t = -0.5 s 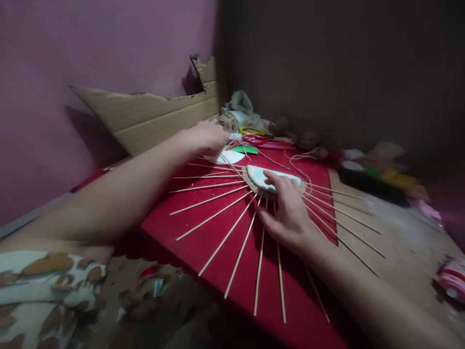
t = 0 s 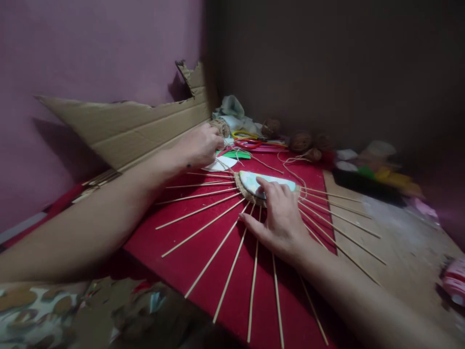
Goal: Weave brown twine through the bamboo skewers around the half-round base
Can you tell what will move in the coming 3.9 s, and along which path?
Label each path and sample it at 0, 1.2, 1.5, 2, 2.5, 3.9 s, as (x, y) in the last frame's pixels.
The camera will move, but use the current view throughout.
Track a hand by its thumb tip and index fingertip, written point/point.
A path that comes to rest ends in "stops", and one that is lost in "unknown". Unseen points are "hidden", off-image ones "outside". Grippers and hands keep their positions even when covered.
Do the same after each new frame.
brown twine strand: hidden (240, 162) (239, 161) (236, 161) (237, 165) (236, 182)
right hand: (245, 212)/(256, 180) (269, 221)/(259, 194) (272, 224)/(261, 187) (274, 219)/(259, 185) (292, 210)/(265, 183) (258, 207)/(248, 197)

